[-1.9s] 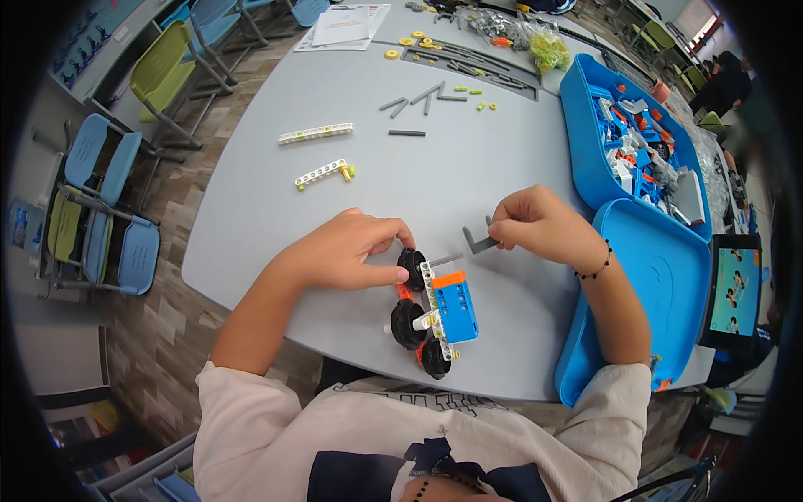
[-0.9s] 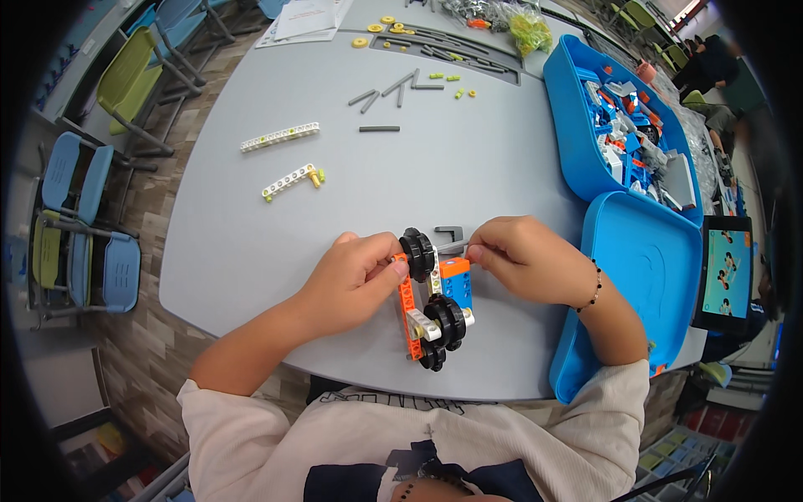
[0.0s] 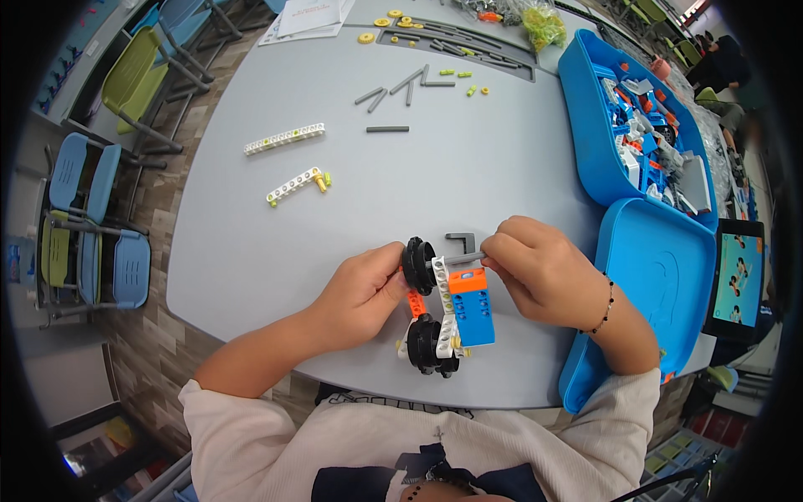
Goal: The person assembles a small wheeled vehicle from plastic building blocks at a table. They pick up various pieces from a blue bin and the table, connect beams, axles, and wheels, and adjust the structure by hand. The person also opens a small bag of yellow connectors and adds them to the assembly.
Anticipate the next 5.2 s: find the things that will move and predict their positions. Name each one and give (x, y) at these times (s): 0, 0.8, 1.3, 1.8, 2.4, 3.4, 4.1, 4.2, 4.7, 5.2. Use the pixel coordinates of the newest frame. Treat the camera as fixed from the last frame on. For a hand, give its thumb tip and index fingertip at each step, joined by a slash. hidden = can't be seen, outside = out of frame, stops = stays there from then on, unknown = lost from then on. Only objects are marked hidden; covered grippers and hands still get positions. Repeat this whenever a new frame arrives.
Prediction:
wheeled building-block vehicle: (444, 306) (450, 311) (452, 319) (453, 327) (446, 337) (434, 309) (420, 303) stops
small lime-green connector pin: hidden hidden hidden hidden hidden hidden hidden hidden (480, 234) (468, 251)
left hand: (410, 274)/(416, 279) (418, 282)/(420, 283) (424, 289)/(414, 297) (421, 307)/(421, 300) (420, 320)/(421, 311) (407, 283)/(399, 282) (344, 199)/(361, 193) (340, 188)/(356, 184) (347, 246)/(350, 243) (415, 359)/(372, 328)
right hand: (502, 268)/(494, 259) (493, 276)/(487, 266) (490, 286)/(495, 283) (485, 302)/(488, 290) (486, 324)/(489, 307) (484, 266)/(489, 260) (481, 256)/(469, 232) (477, 263)/(463, 235) (487, 240)/(469, 227) (479, 251)/(478, 247)

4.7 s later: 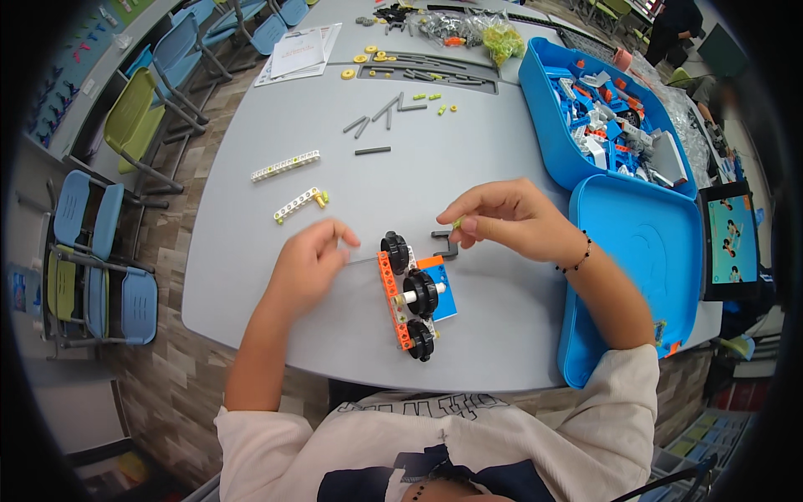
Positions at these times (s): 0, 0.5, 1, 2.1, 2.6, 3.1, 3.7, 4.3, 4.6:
wheeled building-block vehicle: (413, 291) (415, 294) (365, 260) (393, 269) (395, 271) (407, 268) (409, 276) stops
small lime-green connector pin: (457, 225) (450, 243) (450, 249) hidden hidden hidden hidden hidden hidden
left hand: (346, 252)/(348, 250) (416, 351)/(373, 323) (380, 313)/(339, 278) (416, 308)/(360, 295) (418, 306)/(367, 291) (427, 304)/(369, 293) (428, 316)/(379, 298) (421, 320)/(375, 295) (418, 319)/(370, 286)
right hand: (463, 228)/(446, 220) (459, 242)/(459, 239) (458, 247)/(459, 244) (445, 271)/(454, 265) (438, 269)/(446, 266) (441, 268)/(448, 259) (441, 278)/(453, 274) (440, 280)/(451, 282) (437, 280)/(447, 278)

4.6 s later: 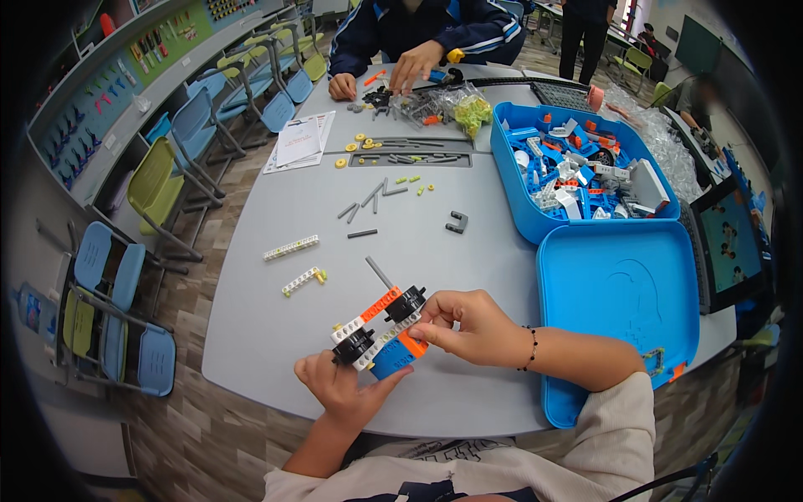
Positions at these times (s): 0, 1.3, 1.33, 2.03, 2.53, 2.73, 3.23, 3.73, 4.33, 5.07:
left hand: (406, 370)/(360, 342) (405, 366)/(360, 346) (404, 366)/(359, 346) (398, 362)/(357, 337) (391, 355)/(357, 342) (397, 361)/(354, 340) (402, 356)/(353, 342) (404, 360)/(356, 338) (400, 358)/(355, 345) (409, 358)/(360, 343)
right hand: (412, 334)/(424, 333) (407, 333)/(417, 332) (407, 334)/(417, 332) (406, 330)/(417, 332) (409, 325)/(414, 326) (407, 328)/(410, 327) (419, 326)/(421, 319) (420, 320)/(422, 319) (418, 322)/(424, 316) (420, 315)/(428, 317)

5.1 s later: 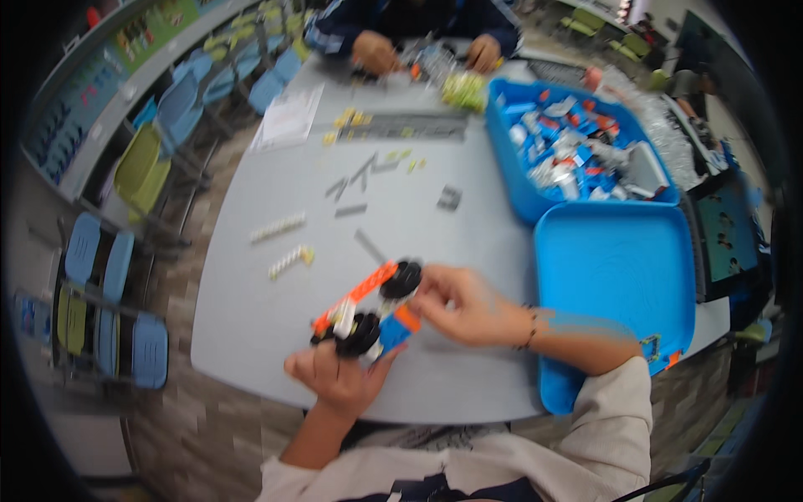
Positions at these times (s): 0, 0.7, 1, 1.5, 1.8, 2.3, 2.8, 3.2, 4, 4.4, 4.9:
wheeled building-block vehicle: (371, 314) (379, 314) (378, 314) (379, 313) (378, 308) (378, 308) (384, 298) (384, 290) (377, 293) (367, 300) (367, 300)
small lime-green connector pin: hidden hidden hidden hidden (411, 299) (409, 304) hidden hidden hidden (427, 299) (433, 286)
small yellow bushing: hidden hidden hidden hidden hidden hidden hidden hidden (370, 371) (349, 344) (339, 348)
left hand: (403, 346)/(352, 331) (404, 345)/(365, 342) (405, 347)/(361, 329) (392, 340)/(361, 356) (399, 344)/(354, 336) (401, 354)/(377, 315) (392, 335)/(373, 305) (385, 335)/(376, 311) (365, 376)/(361, 373) (345, 350)/(338, 348) (338, 355)/(330, 352)
right hand: (413, 301)/(423, 303) (413, 304)/(425, 305) (414, 304)/(426, 305) (412, 298)/(414, 300) (412, 298)/(416, 300) (418, 308)/(426, 303) (416, 299)/(422, 297) (422, 283)/(421, 284) (421, 277)/(423, 281) (432, 295)/(432, 300) (438, 274)/(428, 280)

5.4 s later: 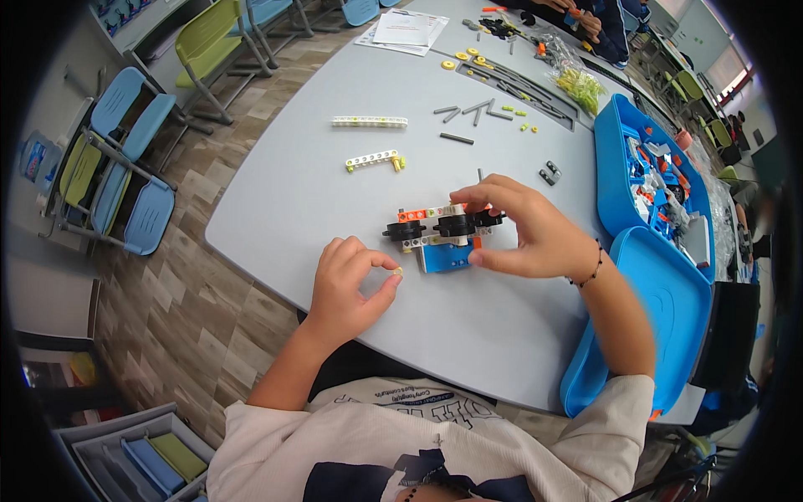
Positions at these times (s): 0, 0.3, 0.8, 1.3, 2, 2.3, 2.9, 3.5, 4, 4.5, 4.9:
wheeled building-block vehicle: (445, 235) (447, 235) (443, 245) (442, 247) (438, 245) (437, 246) (436, 251) (433, 256) (433, 260) (436, 255) (428, 195)
small yellow bushing: (399, 272) (407, 252) (434, 270) (438, 268) (441, 266) (440, 266) (440, 272) hidden hidden hidden hidden
left hand: (391, 279)/(387, 272) (398, 259)/(396, 249) (425, 275)/(427, 266) (426, 272)/(430, 268) (427, 268)/(422, 270) (428, 269)/(417, 256) (430, 273)/(426, 238) (429, 276)/(419, 239) (435, 282)/(430, 227) (433, 278)/(448, 221) (428, 195)/(405, 160)
right hand: (478, 251)/(461, 197) (473, 255)/(462, 203) (467, 260)/(458, 215) (466, 260)/(457, 217) (465, 255)/(453, 214) (460, 259)/(455, 218) (459, 261)/(450, 223) (458, 264)/(452, 227) (458, 268)/(449, 232) (475, 241)/(467, 206) (509, 165)/(498, 159)

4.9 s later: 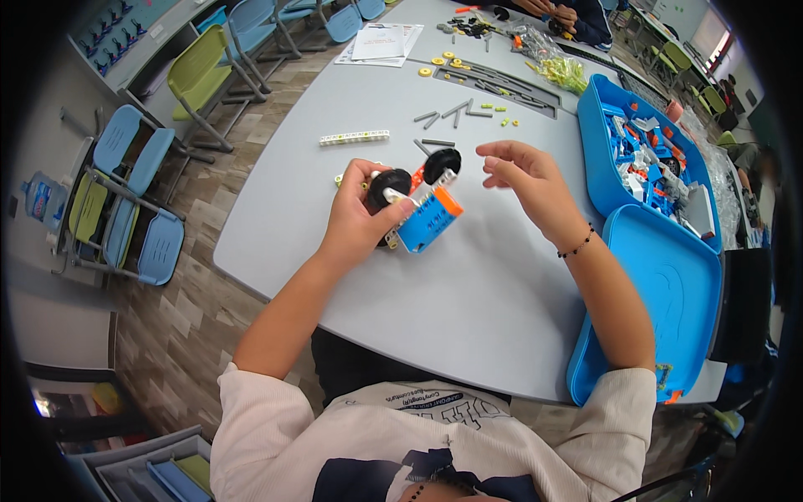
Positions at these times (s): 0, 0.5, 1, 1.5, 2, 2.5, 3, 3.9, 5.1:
wheeled building-block vehicle: (415, 201) (424, 187) (425, 212) (412, 228) (419, 253) (419, 257) (413, 263) (418, 270) (413, 270)
small lime-green connector pin: hidden hidden hidden hidden (445, 228) (443, 233) (442, 238) (447, 239) (445, 245)
left hand: (411, 201)/(387, 170) (406, 218)/(381, 184) (445, 234)/(451, 194) (432, 247)/(433, 216) (441, 268)/(434, 242) (443, 270)/(433, 251) (441, 276)/(437, 247) (438, 284)/(443, 249) (440, 285)/(432, 254)
right hand: (486, 162)/(477, 158) (453, 215)/(458, 208) (470, 227)/(466, 205) (490, 185)/(473, 170) (463, 231)/(457, 217) (457, 241)/(454, 226) (470, 241)/(459, 233) (463, 250)/(452, 219) (460, 251)/(483, 241)

